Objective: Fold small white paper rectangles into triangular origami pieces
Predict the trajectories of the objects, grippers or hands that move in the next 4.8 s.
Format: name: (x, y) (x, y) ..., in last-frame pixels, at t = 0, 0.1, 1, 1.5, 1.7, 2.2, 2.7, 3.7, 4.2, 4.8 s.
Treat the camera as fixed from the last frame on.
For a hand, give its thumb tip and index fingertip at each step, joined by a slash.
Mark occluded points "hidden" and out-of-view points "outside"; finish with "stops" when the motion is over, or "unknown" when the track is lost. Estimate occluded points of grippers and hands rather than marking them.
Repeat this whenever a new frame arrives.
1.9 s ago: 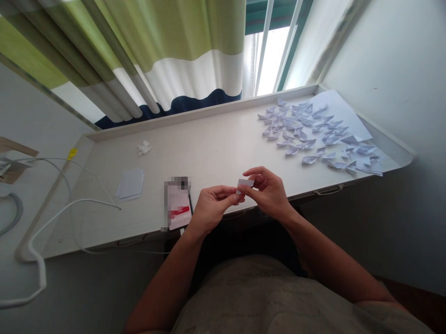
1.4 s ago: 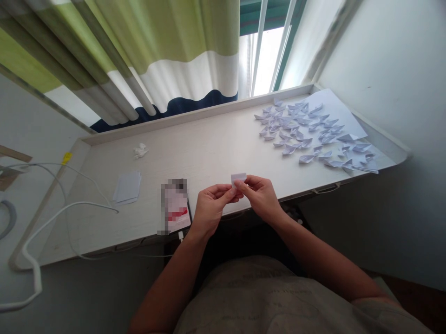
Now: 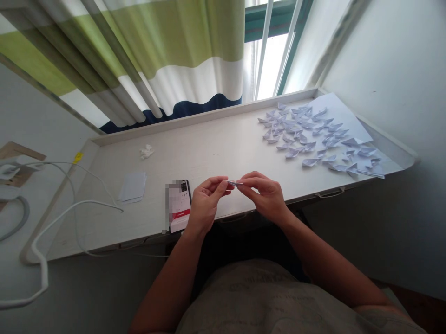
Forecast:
small folded white paper: (234, 184) (231, 184) (234, 193) (228, 198) (229, 197) (233, 194) (234, 192) (236, 194) (234, 195) (233, 196)
left hand: (229, 180)/(228, 179) (228, 180)/(227, 180) (236, 188)/(233, 186) (236, 187)/(230, 191) (234, 188)/(230, 185) (235, 199)/(234, 196) (234, 198)/(234, 196) (234, 199)/(237, 196) (236, 200)/(227, 194) (238, 196)/(232, 199)
right hand: (237, 186)/(234, 185) (234, 192)/(231, 188) (229, 191)/(234, 187) (235, 203)/(232, 200) (235, 198)/(235, 201) (237, 194)/(239, 197) (239, 197)/(241, 199) (239, 196)/(232, 196) (236, 200)/(241, 198) (236, 194)/(235, 193)

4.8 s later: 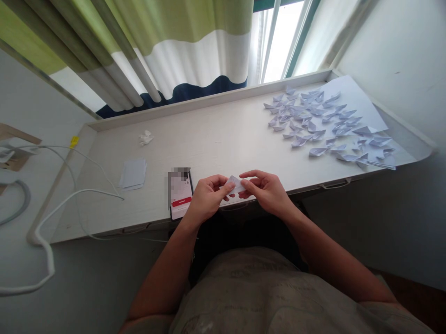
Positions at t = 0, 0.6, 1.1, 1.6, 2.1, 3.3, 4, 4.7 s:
small folded white paper: (236, 185) (236, 184) (232, 189) (236, 183) (237, 184) (242, 185) (245, 199) (242, 188)
left hand: (241, 185)/(235, 187) (233, 186)/(233, 183) (236, 189)/(234, 182) (236, 188)/(230, 183) (241, 186)/(240, 190) (244, 186)/(242, 193) (246, 197)/(247, 205) (249, 188)/(244, 198)
right hand: (239, 182)/(238, 181) (239, 186)/(239, 185) (240, 188)/(236, 190) (244, 186)/(241, 186) (239, 185)/(238, 181) (244, 190)/(241, 178) (246, 200)/(247, 198) (243, 184)/(254, 184)

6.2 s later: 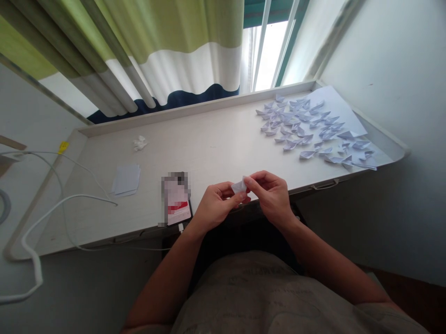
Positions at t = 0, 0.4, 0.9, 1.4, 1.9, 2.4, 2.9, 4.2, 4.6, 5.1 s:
small folded white paper: (239, 186) (240, 188) (238, 189) (241, 195) (243, 186) (238, 187) (241, 186) (241, 176) (233, 178) (246, 190)
left hand: (252, 195)/(248, 195) (250, 193)/(246, 201) (250, 200)/(242, 198) (251, 202)/(248, 205) (245, 187)/(241, 189) (241, 187)/(241, 188) (241, 187)/(241, 188) (235, 183)/(228, 179) (243, 182)/(247, 185) (245, 198)/(239, 211)
right hand: (242, 179)/(247, 184) (241, 190)/(243, 192) (237, 192)/(245, 193) (245, 190)/(247, 196) (242, 186)/(245, 188) (247, 187)/(240, 187) (247, 188)/(241, 184) (255, 177)/(252, 180) (247, 187)/(239, 191) (244, 194)/(240, 183)

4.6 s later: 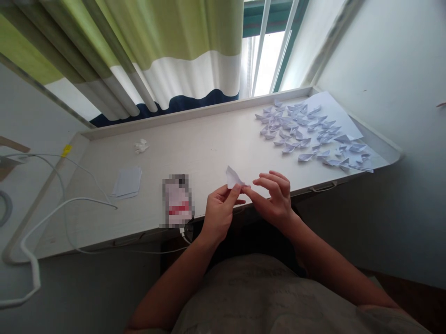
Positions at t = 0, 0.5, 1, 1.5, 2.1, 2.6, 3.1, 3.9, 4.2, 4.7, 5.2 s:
small folded white paper: (234, 179) (247, 191) (249, 183) (242, 184) (244, 184) (240, 180) (243, 183) (248, 179) (247, 184) stops
left hand: (244, 183)/(247, 186) (245, 200)/(239, 212) (247, 196)/(242, 194) (236, 183)/(230, 184) (240, 187)/(239, 189) (232, 178)/(231, 185) (243, 185)/(239, 190) (244, 184)/(245, 177) (245, 185)/(248, 185) stops
right hand: (247, 189)/(239, 192) (244, 195)/(240, 184) (248, 179)/(250, 180) (243, 184)/(245, 183) (245, 182)/(246, 181) (250, 187)/(252, 186) (252, 186)/(255, 184) (251, 180)/(251, 182) (251, 185)/(253, 186) (249, 179)/(252, 178) (254, 179)/(250, 177)

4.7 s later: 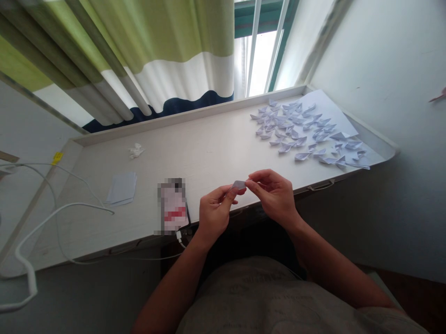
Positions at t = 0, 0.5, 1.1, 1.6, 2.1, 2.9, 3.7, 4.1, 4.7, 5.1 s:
small folded white paper: (239, 186) (242, 186) (235, 190) (234, 190) (236, 191) (242, 189) (244, 187) (250, 189) (245, 183) (245, 182)
left hand: (239, 186)/(243, 187) (240, 188)/(243, 188) (247, 185)/(246, 189) (245, 187)/(242, 185) (246, 190)/(243, 191) (243, 191)/(239, 182) (249, 192)/(248, 181) (253, 195)/(247, 180) (250, 188)/(239, 173) (246, 184)/(237, 179)
right hand: (245, 182)/(248, 181) (249, 183)/(246, 180) (249, 188)/(246, 186) (245, 190)/(245, 189) (248, 190)/(248, 190) (249, 190)/(254, 198) (249, 189)/(249, 188) (251, 195)/(253, 192) (251, 188)/(253, 182) (253, 185)/(250, 188)

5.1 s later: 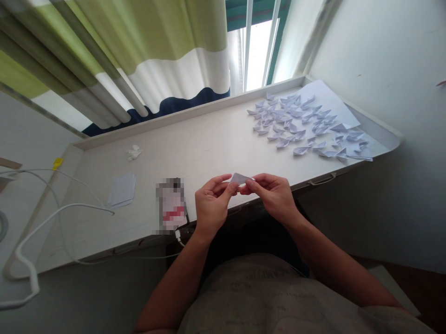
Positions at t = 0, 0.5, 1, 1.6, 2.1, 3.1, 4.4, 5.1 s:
small folded white paper: (240, 179) (241, 182) (238, 182) (241, 185) (248, 182) (247, 175) (249, 231) (248, 268)
left hand: (241, 182)/(233, 177) (246, 182)/(235, 174) (242, 182)/(234, 176) (245, 190)/(245, 179) (253, 190)/(246, 178) (242, 182)/(246, 182) (260, 235)/(250, 225) (260, 282)/(257, 258)
right hand: (247, 182)/(246, 185) (248, 184)/(248, 182) (250, 180)/(248, 186) (250, 179)/(253, 188) (250, 185)/(246, 178) (249, 178)/(244, 173) (247, 226)/(248, 228) (261, 271)/(250, 277)

